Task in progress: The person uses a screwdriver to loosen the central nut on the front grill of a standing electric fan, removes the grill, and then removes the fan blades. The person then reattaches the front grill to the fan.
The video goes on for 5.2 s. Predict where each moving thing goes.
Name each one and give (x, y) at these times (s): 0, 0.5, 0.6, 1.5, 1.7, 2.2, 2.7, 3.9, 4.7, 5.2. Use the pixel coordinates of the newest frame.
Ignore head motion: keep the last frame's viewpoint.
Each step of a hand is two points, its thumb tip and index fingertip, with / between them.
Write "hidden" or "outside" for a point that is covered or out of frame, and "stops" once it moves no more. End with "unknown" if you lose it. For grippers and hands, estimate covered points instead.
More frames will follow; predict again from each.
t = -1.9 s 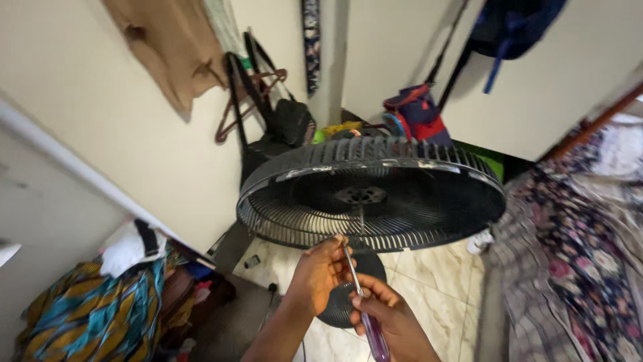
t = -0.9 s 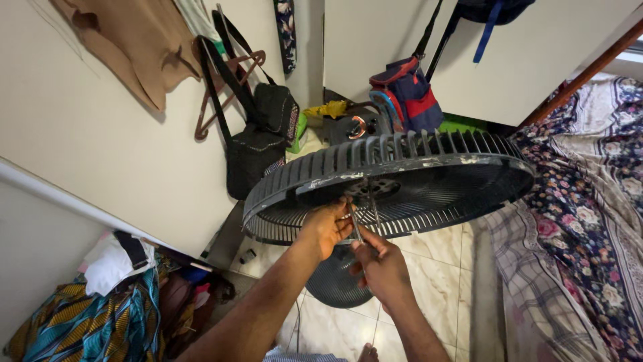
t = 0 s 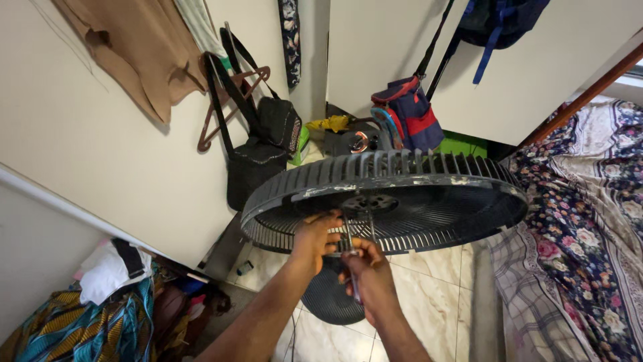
purple-handled screwdriver: (352, 256) (356, 251) (358, 251) (355, 245) (359, 243) (360, 242) (361, 238) (364, 235) stops
left hand: (333, 216)/(337, 215) (347, 217)/(357, 220) (348, 218)/(359, 219) (353, 214)/(365, 215) (358, 210)/(365, 213) (358, 210)/(358, 213) (360, 210)/(366, 212) (362, 207)/(370, 213) stops
right hand: (349, 255)/(346, 244) (355, 249)/(360, 239) (359, 248)/(364, 243) (355, 253)/(362, 252) (367, 250)/(365, 247) (363, 248)/(353, 254) (359, 246)/(358, 252) (376, 242)/(358, 245) (374, 241)/(356, 244) (370, 240)/(366, 246)

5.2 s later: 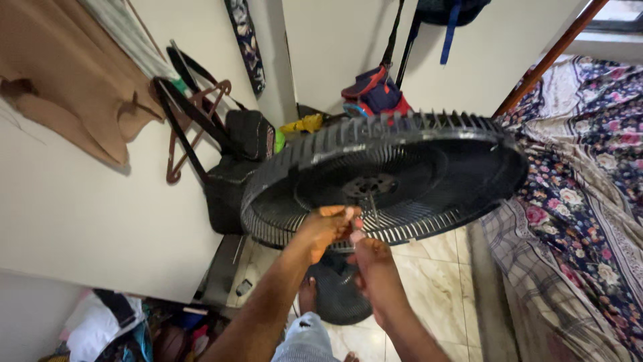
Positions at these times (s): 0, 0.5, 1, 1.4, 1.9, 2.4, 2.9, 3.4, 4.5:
left hand: (352, 209)/(360, 211) (350, 207)/(359, 210) (350, 205)/(361, 207) (350, 205)/(359, 208) (349, 204)/(359, 207) (351, 203)/(357, 207) (345, 201)/(353, 201) (345, 200)/(352, 201) (346, 199)/(359, 205)
right hand: (363, 242)/(360, 249) (341, 246)/(347, 251) (350, 235)/(344, 245) (350, 229)/(348, 245) (355, 225)/(348, 239) (353, 231)/(359, 237) (358, 231)/(352, 241) (350, 241)/(346, 249) (360, 234)/(344, 242)

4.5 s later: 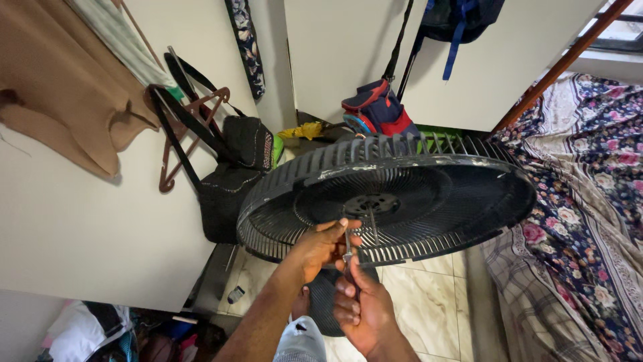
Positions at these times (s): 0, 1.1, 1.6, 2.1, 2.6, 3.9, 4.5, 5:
purple-handled screwdriver: (349, 254) (350, 243) (347, 246) (346, 244) (347, 249) (371, 254) (371, 256) (363, 247)
left hand: (343, 221)/(357, 227) (345, 221)/(355, 225) (343, 224)/(350, 227) (343, 223)/(352, 227) (341, 224)/(350, 223) (356, 233)/(358, 228) (359, 239)/(360, 230) (360, 239)/(367, 243)
right hand: (358, 260)/(341, 268) (349, 247)/(345, 260) (344, 248)/(347, 256) (347, 246)/(340, 262) (350, 254)/(342, 269) (372, 260)/(367, 272) (369, 261)/(365, 271) (358, 248)/(351, 258)

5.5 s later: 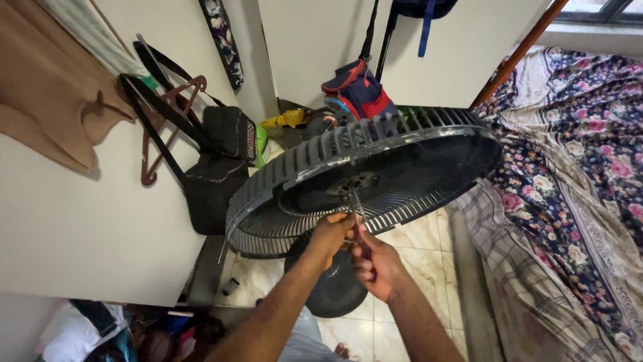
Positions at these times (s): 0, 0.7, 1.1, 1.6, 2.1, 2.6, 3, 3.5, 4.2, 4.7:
purple-handled screwdriver: (359, 224) (368, 232) (360, 259) (367, 245) (343, 316) outside outside outside outside outside
left hand: (352, 216)/(357, 224) (337, 209)/(338, 209) (324, 204)/(329, 210) (320, 214)/(326, 219) (301, 317)/(301, 309) outside outside outside outside outside
right hand: (362, 227)/(351, 237) (364, 236)/(365, 250) (359, 263)/(369, 272) (365, 253)/(373, 259) (345, 327)/(351, 329) outside outside outside outside outside

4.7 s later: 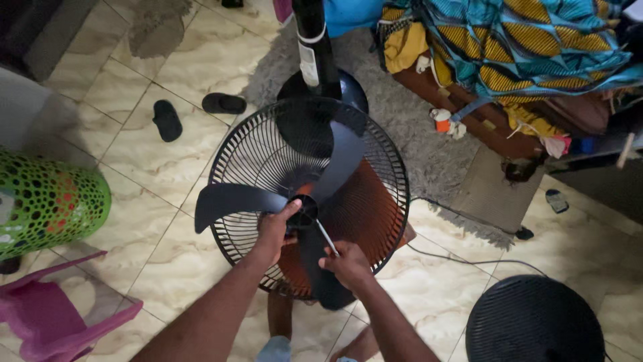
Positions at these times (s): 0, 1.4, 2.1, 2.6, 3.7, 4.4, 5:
left hand: (296, 203)/(290, 210) (377, 299)/(347, 272) unknown
right hand: (321, 262)/(327, 258) (323, 325)/(414, 273) unknown

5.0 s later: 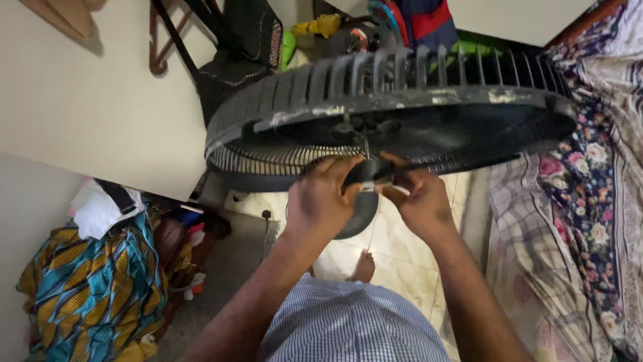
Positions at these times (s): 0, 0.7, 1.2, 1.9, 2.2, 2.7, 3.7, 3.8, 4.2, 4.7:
black three-blade fan propeller: (369, 173) (369, 149) (370, 157) (366, 159) (366, 154) (368, 155) (377, 148) stops
small black blade cap nut: hidden (385, 168) (376, 177) (383, 184) (382, 179) (381, 178) (385, 172) (384, 172) (390, 175) (390, 174)
left hand: (360, 189)/(359, 157) (350, 184)/(353, 177) (361, 175)/(358, 182) (370, 173)/(368, 139) (371, 172)/(369, 143) (368, 173)/(375, 140) (372, 170)/(374, 146) (371, 171)/(375, 145) (381, 172)/(380, 153) (385, 170)/(386, 143)
right hand: (376, 194)/(380, 159) (383, 166)/(402, 166) (356, 203)/(376, 180) (389, 198)/(388, 182) (383, 195)/(386, 179) (388, 186)/(387, 177) (393, 180)/(387, 176) (395, 178)/(388, 175) (390, 181)/(392, 179) (376, 180)/(399, 174)

